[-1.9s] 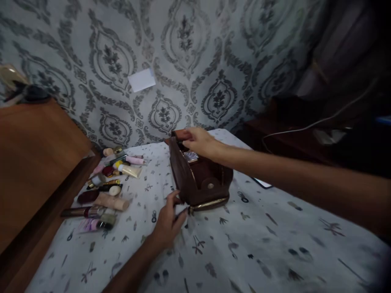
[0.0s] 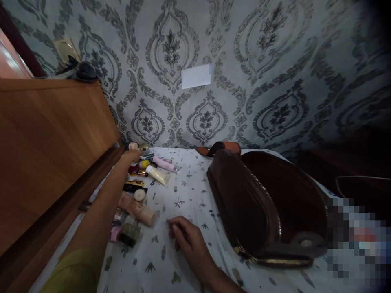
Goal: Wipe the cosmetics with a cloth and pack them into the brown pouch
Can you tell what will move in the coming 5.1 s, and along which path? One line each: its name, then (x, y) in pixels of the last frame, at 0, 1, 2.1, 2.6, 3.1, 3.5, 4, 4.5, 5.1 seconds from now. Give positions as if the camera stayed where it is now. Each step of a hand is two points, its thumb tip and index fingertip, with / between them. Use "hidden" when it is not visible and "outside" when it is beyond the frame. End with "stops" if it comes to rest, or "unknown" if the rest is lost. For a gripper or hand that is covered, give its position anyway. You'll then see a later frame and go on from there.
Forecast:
dark green bottle: (145, 158) (173, 202) (180, 253) (179, 239) (201, 214) (193, 211) (187, 227) (177, 237) (170, 236)
white wiping cloth: hidden (161, 230) (183, 243) (153, 252) (203, 250) (190, 239) (178, 246) (164, 253) (155, 237)
left hand: (142, 161)/(141, 157) (180, 221)/(173, 217) (204, 225)/(182, 229) (173, 195)/(169, 208) (211, 240)/(192, 212) (189, 220)/(172, 204) unknown
right hand: (172, 223)/(167, 227) (179, 219)/(170, 208) (183, 270)/(176, 260) (190, 243)/(183, 249) (208, 219)/(193, 221) (211, 230)/(192, 202) (190, 245)/(183, 213) (180, 271)/(179, 220) (179, 269)/(170, 238)

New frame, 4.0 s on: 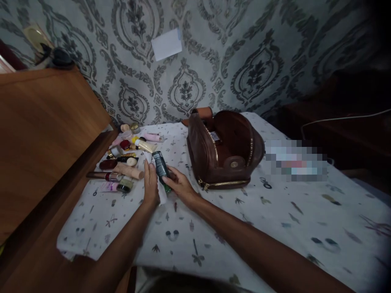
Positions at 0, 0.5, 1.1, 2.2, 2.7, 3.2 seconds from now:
dark green bottle: (162, 171) (156, 178) (149, 176) (157, 175) (163, 175) (298, 93)
white wiping cloth: (158, 184) (148, 188) (138, 178) hidden (158, 192) (168, 183)
right hand: (161, 178)/(161, 165) (158, 196)/(157, 168) (153, 190)/(152, 181) (161, 184)/(158, 174) (164, 179)/(160, 172) (356, 74)/(322, 79)

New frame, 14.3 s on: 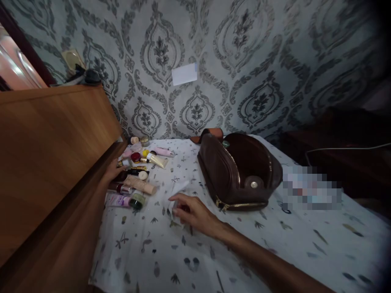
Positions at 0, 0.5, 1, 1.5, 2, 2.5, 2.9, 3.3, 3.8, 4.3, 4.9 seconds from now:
white wiping cloth: (176, 198) (177, 204) (180, 216) (182, 210) (178, 200) (194, 203) (183, 192) (173, 193) (182, 190) (177, 184) (180, 204)
frosted jar with gold lid: (125, 163) (125, 163) (191, 197) (203, 189) (198, 189) (193, 196) (189, 203) (193, 197) (193, 197) (191, 197) (188, 196)
right hand: (173, 209)/(168, 202) (184, 197)/(178, 196) (195, 183)/(182, 186) (208, 181)/(193, 188) (205, 180)/(192, 188) unknown

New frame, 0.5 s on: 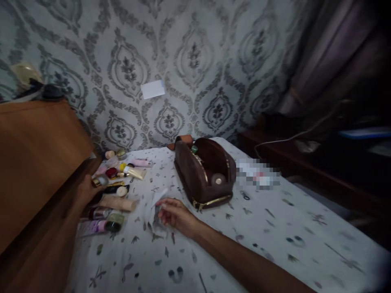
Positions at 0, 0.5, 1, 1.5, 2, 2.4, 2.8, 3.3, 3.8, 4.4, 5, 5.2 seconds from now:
white wiping cloth: (157, 213) (162, 225) (164, 218) (159, 210) (172, 208) (161, 200) (152, 203) (161, 199) (156, 193) (160, 213) stops
frosted jar with gold lid: (100, 181) (167, 203) (179, 193) (175, 194) (170, 202) (166, 210) (171, 203) (171, 203) (168, 203) (164, 204) (164, 204) (168, 200)
left hand: (106, 183)/(94, 182) (166, 209)/(160, 192) (165, 210)/(166, 202) (156, 196)/(155, 206) (173, 188)/(169, 192) (164, 183)/(161, 186) (158, 184)/(163, 187) (162, 188)/(166, 188) (158, 187)/(159, 183) (159, 184)/(165, 191) (153, 183)/(163, 187) (158, 189)/(164, 181)
right hand: (162, 204)/(158, 205) (172, 189)/(162, 194) (184, 184)/(172, 194) (182, 184)/(170, 195) unknown

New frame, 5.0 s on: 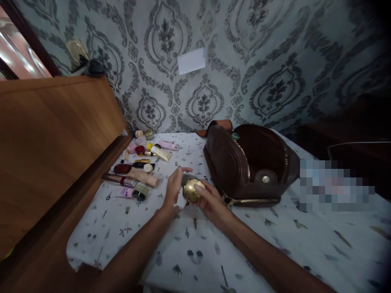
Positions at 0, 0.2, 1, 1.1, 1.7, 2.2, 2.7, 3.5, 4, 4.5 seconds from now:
white wiping cloth: (181, 196) (183, 198) (173, 192) (172, 191) (174, 197) (183, 181) (179, 184) (177, 181) (178, 192) hidden
frosted jar with gold lid: (192, 189) (196, 186) (188, 201) (189, 201) (187, 195) (193, 190) (187, 189) (186, 186) (187, 188) (193, 186)
left hand: (181, 166)/(190, 171) (186, 172)/(192, 165) unknown
right hand: (194, 186)/(191, 184) (198, 181)/(193, 179) (190, 194)/(182, 196) (191, 191)/(182, 193) (186, 200)/(185, 184) (191, 187)/(192, 179) (185, 199)/(190, 180) (185, 198)/(193, 183) (187, 198)/(191, 174) (185, 199)/(196, 179)

